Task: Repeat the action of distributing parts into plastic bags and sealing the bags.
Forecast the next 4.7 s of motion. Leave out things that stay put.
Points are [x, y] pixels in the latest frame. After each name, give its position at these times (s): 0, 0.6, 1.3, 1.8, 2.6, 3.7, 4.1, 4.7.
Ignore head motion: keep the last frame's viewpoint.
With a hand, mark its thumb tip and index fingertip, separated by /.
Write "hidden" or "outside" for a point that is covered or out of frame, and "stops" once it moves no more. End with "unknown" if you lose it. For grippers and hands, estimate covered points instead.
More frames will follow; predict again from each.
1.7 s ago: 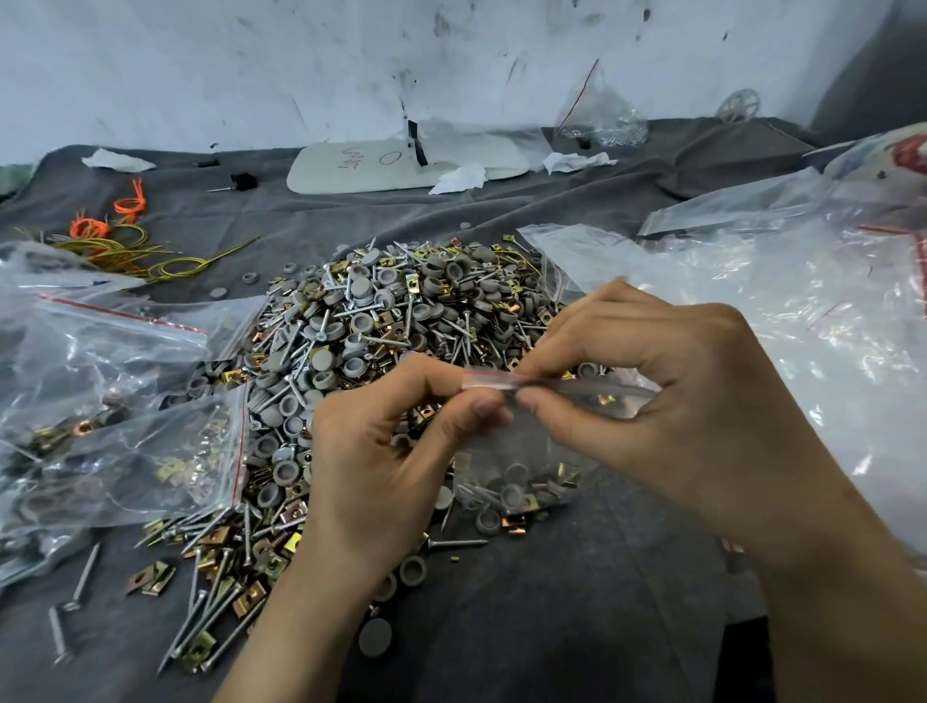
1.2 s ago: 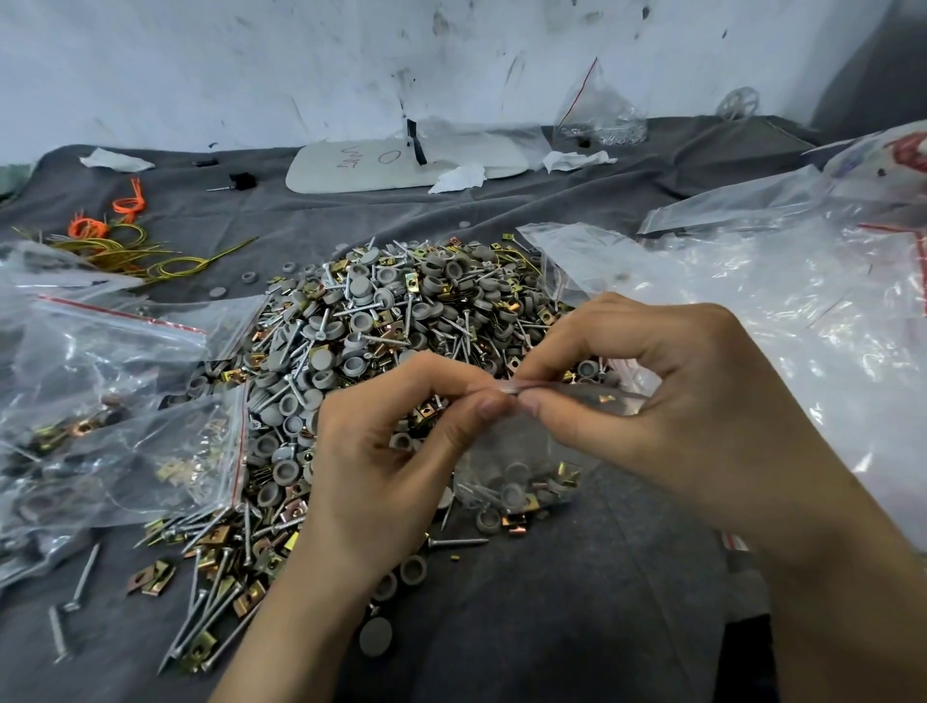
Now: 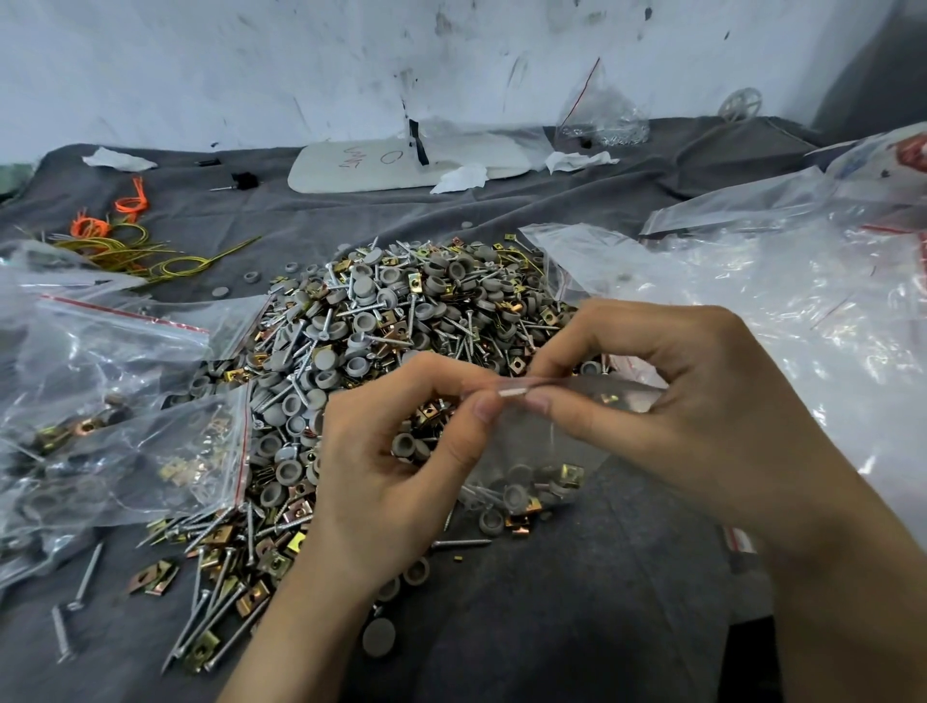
clear zip bag filled with hardware: [527, 452] [532, 446] [507, 441] [511, 437] [488, 448] [526, 324] [523, 313] [516, 322]
left hand: [497, 375]/[516, 361] [497, 372]/[511, 382] [472, 361]/[476, 376] [472, 363]/[492, 359] [481, 370]/[485, 385] [492, 383]/[519, 396] [499, 412]/[511, 381] [497, 410]/[504, 384]
right hand: [519, 404]/[523, 396] [514, 406]/[529, 389] [557, 389]/[560, 380] [588, 375]/[586, 379] [504, 404]/[502, 390] [522, 401]/[515, 376] [537, 351]/[518, 358] [535, 366]/[518, 367]

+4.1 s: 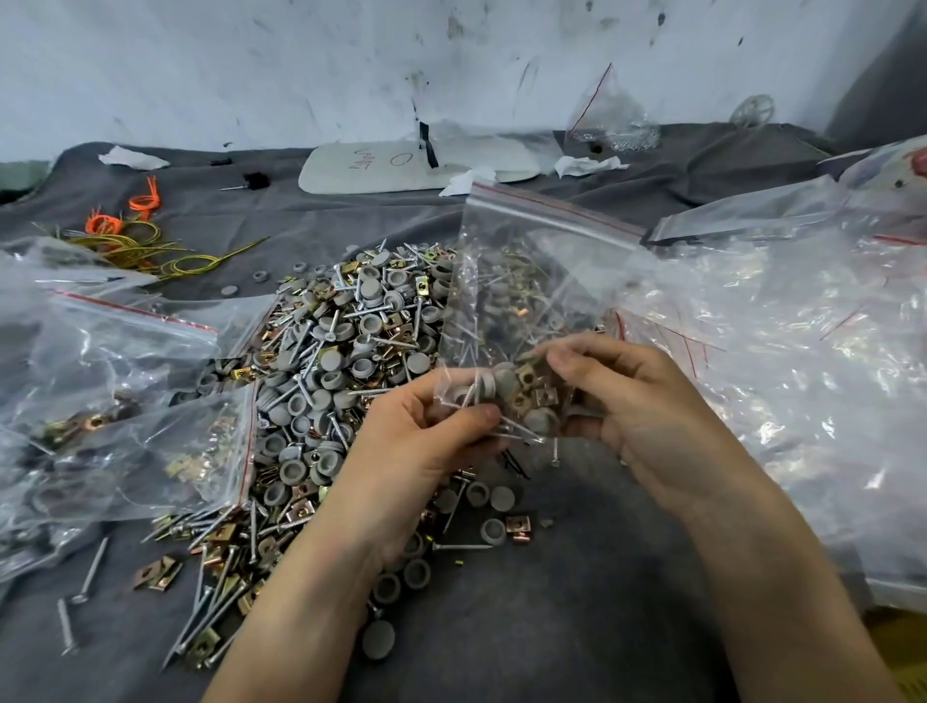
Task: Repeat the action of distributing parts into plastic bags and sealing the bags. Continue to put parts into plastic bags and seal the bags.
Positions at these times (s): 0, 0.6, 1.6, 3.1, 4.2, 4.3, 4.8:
clear zip bag filled with hardware: [529, 319] [521, 328] [496, 317] [36, 398] stops
clear zip bag with red seal: hidden hidden hidden hidden [483, 347] [476, 354] [519, 403]
left hand: [503, 417]/[515, 386] [500, 416]/[508, 390] [481, 404]/[501, 393] [30, 352]/outside [491, 386]/[516, 397] [488, 381]/[506, 410] [502, 420]/[498, 466]
right hand: [542, 356]/[523, 363] [540, 372]/[523, 373] [551, 405]/[526, 360] [631, 382]/[636, 364] [519, 363]/[511, 369] [499, 379]/[494, 388] [532, 396]/[558, 429]

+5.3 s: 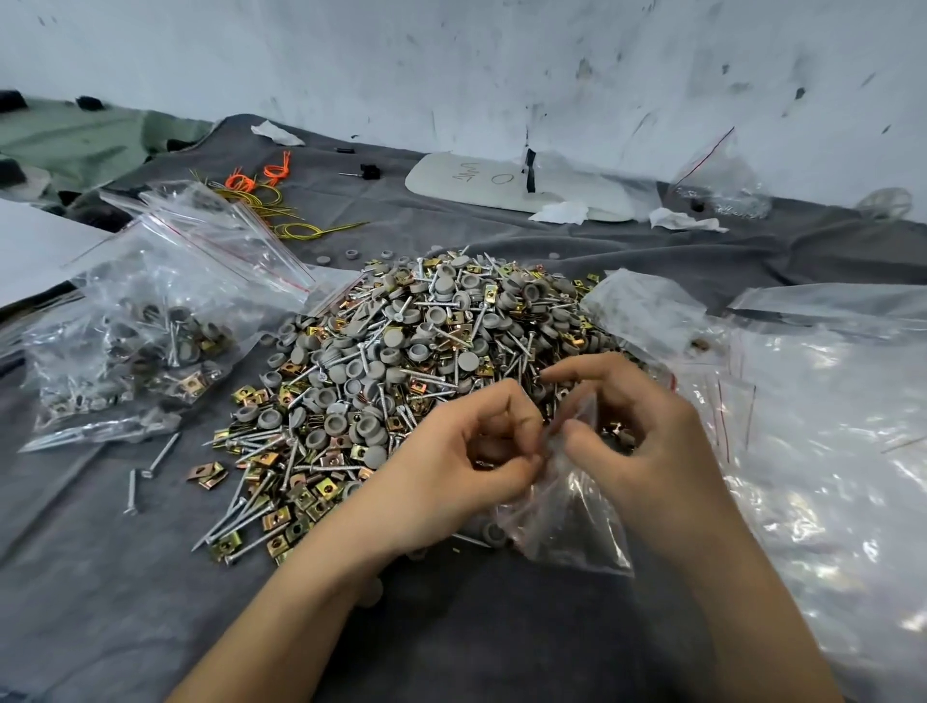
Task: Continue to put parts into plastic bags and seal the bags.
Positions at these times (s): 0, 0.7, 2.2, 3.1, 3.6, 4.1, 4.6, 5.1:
clear zip bag with red seal: [568, 500] [557, 524] [520, 458] [550, 495] [543, 478] [479, 362] [450, 355] [473, 363]
silver screw: hidden hidden hidden [562, 385] [568, 551] hidden hidden hidden
silver screw: [471, 539] [471, 539] [471, 539] [471, 539] [471, 539] [471, 539] [455, 526] [559, 406]
left hand: [536, 471]/[531, 463] [514, 415]/[503, 437] [446, 386]/[464, 392] [506, 419]/[513, 430] [491, 405]/[506, 412] [389, 322]/[411, 312] [358, 312]/[379, 301] [386, 313]/[402, 309]
right hand: [552, 430]/[534, 382] [576, 440]/[583, 447] [560, 435]/[569, 442] [573, 387]/[589, 380] [635, 365]/[622, 353] [514, 507]/[532, 505] [433, 522]/[456, 506] [548, 433]/[567, 414]

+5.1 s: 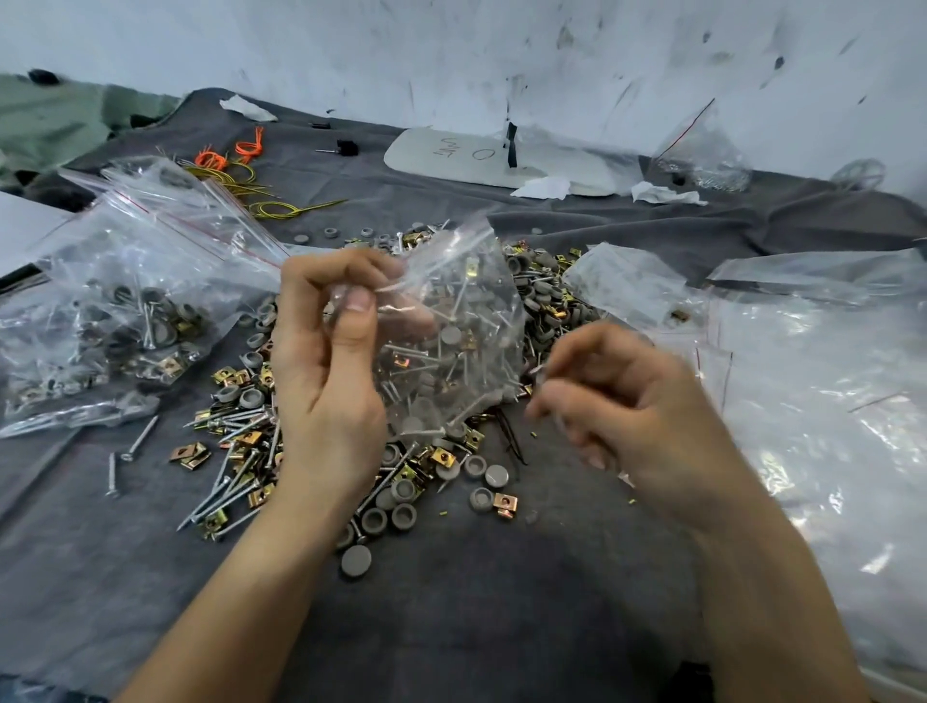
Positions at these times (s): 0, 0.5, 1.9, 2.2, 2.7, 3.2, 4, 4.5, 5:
clear zip bag with red seal: [452, 330] [558, 421] [408, 336] [409, 340] [522, 400] [489, 374] [427, 344] [427, 350] [443, 368]
silver screw: [539, 371] [612, 310] hidden hidden hidden hidden hidden hidden hidden
silver screw: hidden hidden hidden [548, 347] [558, 310] hidden hidden hidden hidden
left hand: [363, 281]/[379, 276] [551, 327]/[552, 350] [328, 258]/[338, 247] [334, 268]/[350, 259] [492, 331]/[518, 346] [435, 287]/[479, 300] [359, 262]/[389, 256] [361, 263]/[397, 260] [385, 277]/[422, 280]
right hand: [528, 398]/[546, 379] [618, 252]/[655, 235] [525, 382]/[524, 385] [569, 340]/[568, 348] [589, 292]/[594, 289] [614, 294]/[601, 292] [471, 380]/[488, 389] [486, 365]/[496, 369] [485, 364]/[494, 376]

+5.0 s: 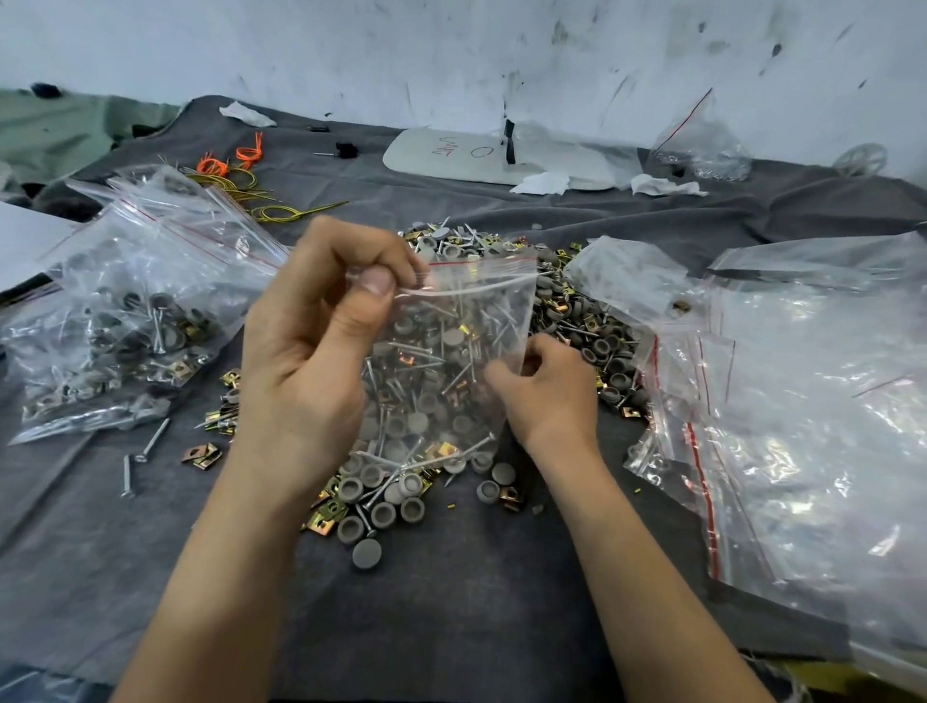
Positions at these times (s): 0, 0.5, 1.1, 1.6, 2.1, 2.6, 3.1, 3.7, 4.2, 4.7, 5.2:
clear zip bag with red seal: [446, 359] [501, 391] [455, 357] [451, 364] [496, 393] [394, 330] [477, 365] [455, 353] [441, 348] [534, 407] [424, 331]
silver screw: hidden hidden hidden [560, 303] [536, 275] hidden hidden hidden hidden hidden hidden
gray plastic cap: [481, 461] [481, 461] [481, 461] [481, 461] [481, 460] [481, 460] [586, 271] hidden hidden hidden hidden
gray plastic cap: [503, 473] [503, 473] [503, 473] [503, 473] [503, 473] [503, 473] [503, 473] [503, 473] [499, 447] [553, 296] hidden
left hand: [387, 273]/[424, 274] [482, 311]/[508, 325] [400, 274]/[424, 277] [405, 275]/[434, 299] [476, 310]/[502, 330] [330, 244]/[362, 246] [435, 287]/[469, 307] [400, 266]/[429, 267] [380, 256]/[405, 269] [514, 316]/[543, 317] [365, 247]/[386, 243]
right hand: [488, 359]/[498, 370] [527, 291]/[531, 284] [495, 365]/[511, 368] [551, 302]/[564, 300] [543, 256]/[544, 240] [470, 463]/[486, 457] [558, 275]/[597, 257] [561, 358]/[560, 361] [489, 428]/[495, 434] [565, 272]/[561, 212] [467, 506]/[477, 483]

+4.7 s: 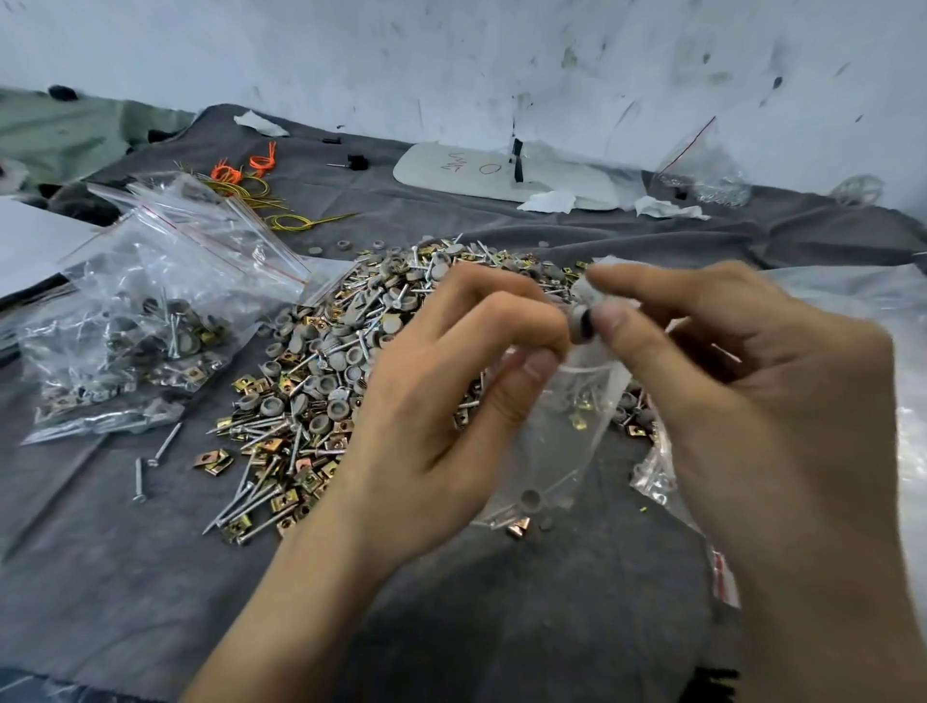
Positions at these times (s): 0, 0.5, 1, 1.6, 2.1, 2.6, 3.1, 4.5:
clear zip bag with red seal: [558, 428] [452, 350] [472, 378] [529, 409] [374, 326] [333, 315] [462, 392] [397, 345]
gray plastic cap: [497, 509] [494, 510] [550, 402] [532, 484] hidden hidden hidden hidden
gray plastic cap: hidden hidden hidden hidden [401, 509] [415, 492] [569, 319] hidden
left hand: [541, 339]/[568, 340] [398, 267]/[421, 265] [437, 291]/[462, 304] [500, 325]/[528, 336] [296, 232]/[306, 231] [232, 233]/[235, 240] [445, 300]/[470, 314] [338, 253]/[348, 257]
right hand: [592, 300]/[591, 243] [476, 520]/[486, 497] [531, 405]/[543, 393] [632, 292]/[627, 266] [383, 519]/[398, 499] [418, 488]/[408, 469] [566, 330]/[581, 296] [448, 443]/[456, 442]

